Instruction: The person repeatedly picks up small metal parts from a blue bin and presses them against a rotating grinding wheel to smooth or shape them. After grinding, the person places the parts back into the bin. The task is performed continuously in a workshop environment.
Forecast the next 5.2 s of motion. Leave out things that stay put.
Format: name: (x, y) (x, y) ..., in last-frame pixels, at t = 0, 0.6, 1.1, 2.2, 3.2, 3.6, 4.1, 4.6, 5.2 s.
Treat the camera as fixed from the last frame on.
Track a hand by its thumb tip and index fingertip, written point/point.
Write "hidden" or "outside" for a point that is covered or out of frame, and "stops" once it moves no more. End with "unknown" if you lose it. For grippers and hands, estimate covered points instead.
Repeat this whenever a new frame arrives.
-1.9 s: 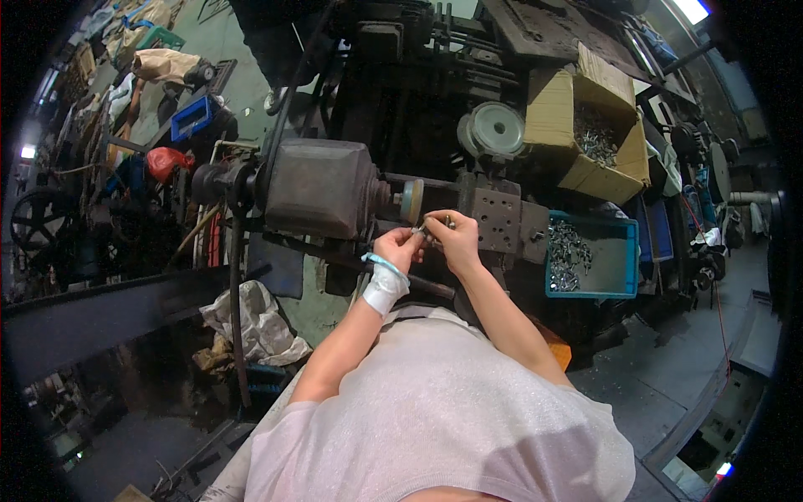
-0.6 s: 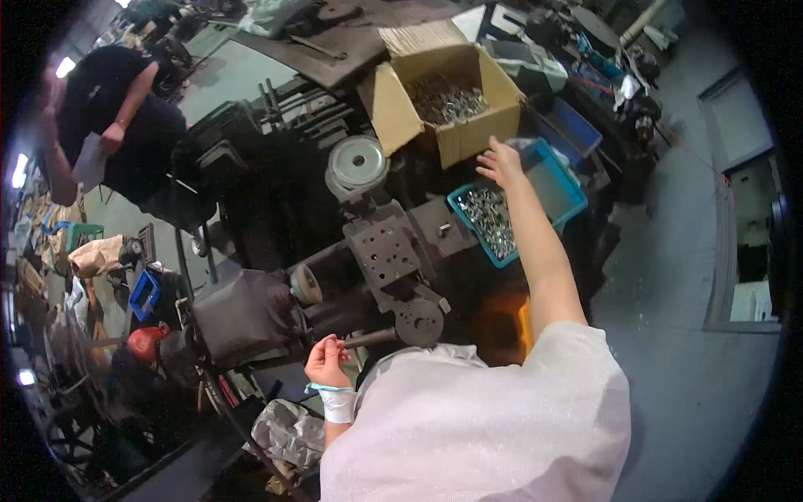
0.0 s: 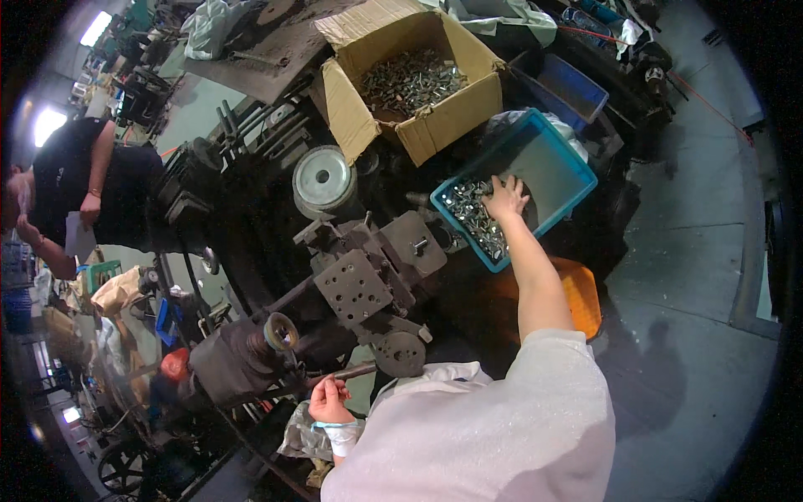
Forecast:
left hand: (326, 381)/(330, 377) (329, 372)/(334, 369) (335, 369)/(339, 365) (344, 369)/(347, 364) (334, 382)/(338, 374) (332, 379)/(336, 374) (337, 385)/(341, 379) (337, 392)/(341, 386) (332, 391)/(336, 385)
right hand: (490, 196)/(498, 178) (482, 227)/(489, 202) (486, 249)/(486, 216) (490, 229)/(493, 212) (489, 215)/(490, 206) (496, 188)/(496, 190) (492, 192)/(490, 201) (497, 199)/(491, 210) (498, 193)/(493, 197)

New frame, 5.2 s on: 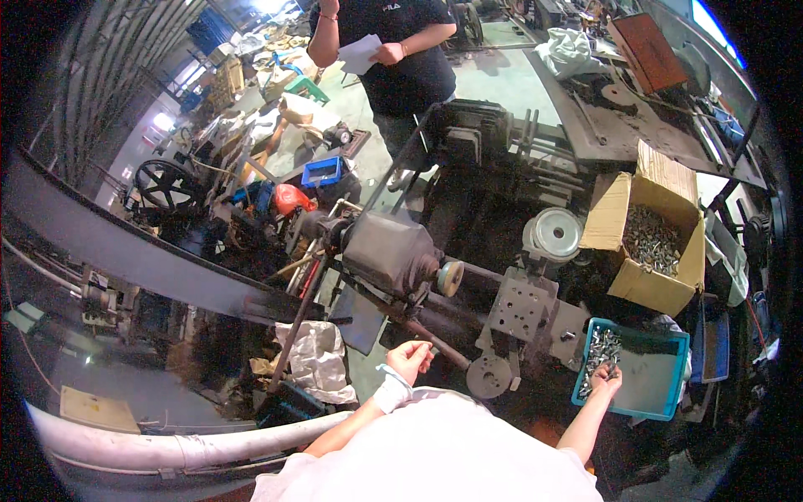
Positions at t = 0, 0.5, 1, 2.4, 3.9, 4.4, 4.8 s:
handful of small metal parts: (609, 374) (617, 373) (479, 347) (389, 363) (379, 357) (396, 355) (384, 361)
left hand: (424, 346)/(429, 346) (428, 336)/(433, 337) (445, 313)/(477, 333) (413, 338)/(420, 347) (401, 335)/(407, 343) (403, 334)/(404, 341) (397, 338)/(407, 346)
right hand: (618, 366)/(613, 364) (632, 364)/(622, 364) (469, 338)/(476, 335) (361, 363)/(365, 355) (369, 359)/(371, 353) (369, 357)/(370, 351) (359, 364)/(358, 356)

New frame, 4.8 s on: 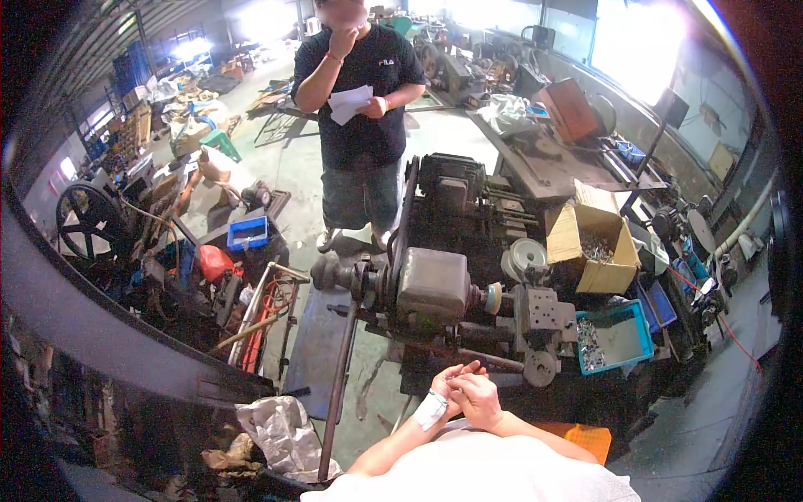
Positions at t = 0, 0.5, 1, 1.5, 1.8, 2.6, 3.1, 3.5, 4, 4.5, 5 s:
handful of small metal parts: (453, 390) (455, 386) (472, 386) (474, 378) (489, 367) (488, 350) (486, 340) (482, 334) (477, 331) (478, 329) (490, 345)
small shiny metal part: hidden hidden hidden (510, 346) (511, 331) (504, 329) (501, 331) (494, 326) (488, 323) (488, 322) (496, 325)
left hand: (460, 364)/(475, 366) (457, 369)/(468, 369) (475, 369)/(489, 370) (468, 354)/(477, 368) (489, 345)/(494, 344) (477, 329)/(488, 340) (505, 335)/(500, 337) (499, 329)/(496, 331) (492, 324)/(487, 327) (492, 324)/(487, 327) (490, 323)/(496, 332)
right hand: (455, 392)/(454, 384) (458, 387)/(457, 374) (498, 361)/(494, 357) (515, 337)/(510, 336) (516, 321)/(512, 321) (510, 322)/(506, 323) (507, 321)/(505, 320) (501, 317)/(498, 319) (495, 314)/(494, 316) (494, 312)/(493, 313) (500, 319)/(497, 317)

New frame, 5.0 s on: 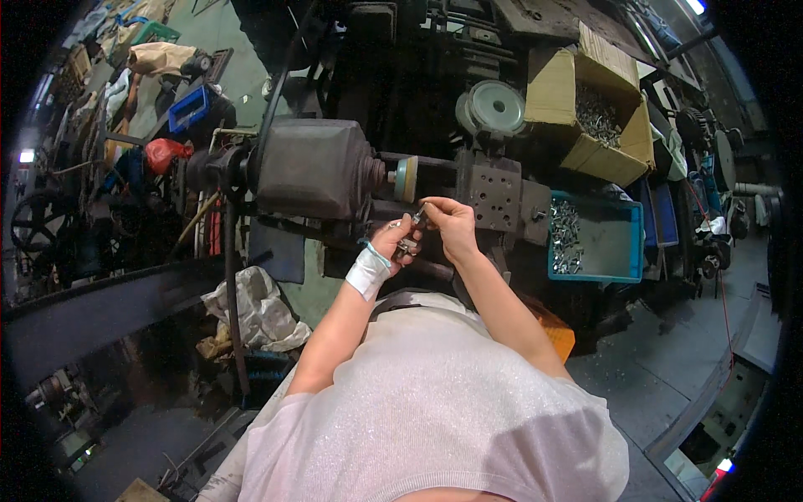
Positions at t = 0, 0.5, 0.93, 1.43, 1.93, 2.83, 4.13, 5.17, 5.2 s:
handful of small metal parts: (405, 246) (395, 218) (393, 214) (401, 243) (403, 249) (399, 219) (398, 220) (401, 240) (401, 241)
small shiny metal part: hidden hidden hidden hidden (417, 228) (413, 209) (419, 213) hidden hidden
left hand: (407, 215)/(417, 226) (414, 211)/(411, 214) (413, 207)/(411, 212) (392, 210)/(408, 221) (404, 220)/(412, 222) (419, 213)/(417, 219) (417, 216)/(417, 220) (393, 210)/(411, 224) (390, 209)/(410, 224)
right hand: (426, 206)/(422, 202) (423, 198)/(422, 198) (422, 195)/(421, 193) (415, 238)/(415, 226) (423, 228)/(420, 232) (424, 198)/(424, 199) (425, 202)/(423, 201) (431, 219)/(430, 216) (424, 227)/(425, 223)

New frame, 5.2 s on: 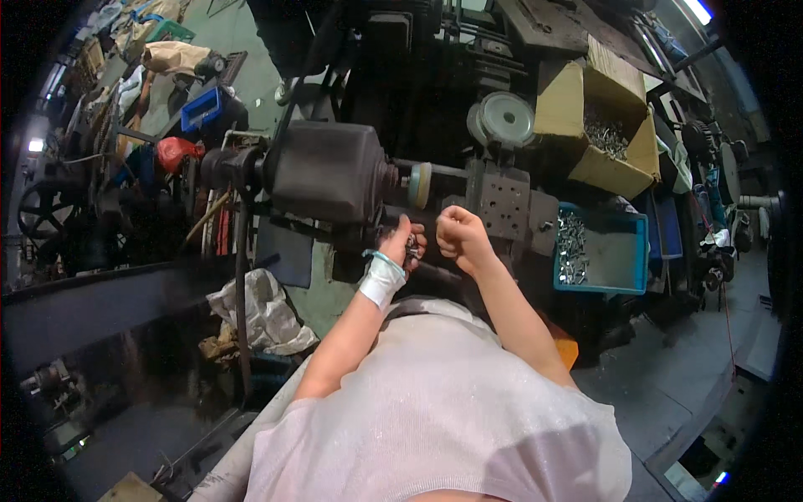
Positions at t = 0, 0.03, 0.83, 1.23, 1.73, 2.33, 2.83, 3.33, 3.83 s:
handful of small metal parts: (412, 246) (412, 246) (410, 231) (407, 220) (407, 223) (407, 226) (407, 219) (406, 248) (394, 271)
small shiny metal part: hidden hidden (427, 223) (424, 211) (427, 217) (427, 217) (424, 212) (433, 230) (514, 224)
left hand: (405, 216)/(422, 231) (403, 215)/(421, 230) (429, 225)/(428, 228) (427, 216)/(426, 220) (424, 216)/(426, 224) (429, 220)/(427, 226) (428, 213)/(426, 217) (433, 234)/(431, 227) (398, 241)/(404, 243)
right hand: (442, 225)/(441, 222) (436, 233)/(436, 229) (437, 214)/(436, 215) (435, 201)/(436, 200) (437, 205)/(434, 203) (438, 208)/(435, 208) (436, 201)/(434, 200) (444, 232)/(442, 225) (520, 220)/(512, 215)

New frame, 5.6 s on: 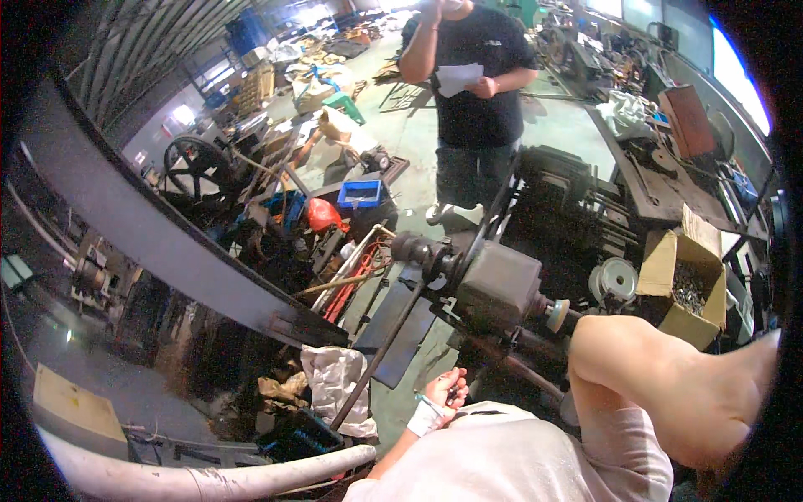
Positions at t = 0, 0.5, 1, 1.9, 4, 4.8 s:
handful of small metal parts: (452, 395) (462, 382) (462, 379) (461, 379) hidden (499, 376)
left hand: (455, 370)/(462, 373) (464, 360)/(470, 366) (464, 358)/(471, 363) (466, 357)/(472, 362) (391, 411)/(405, 395) (498, 345)/(512, 370)

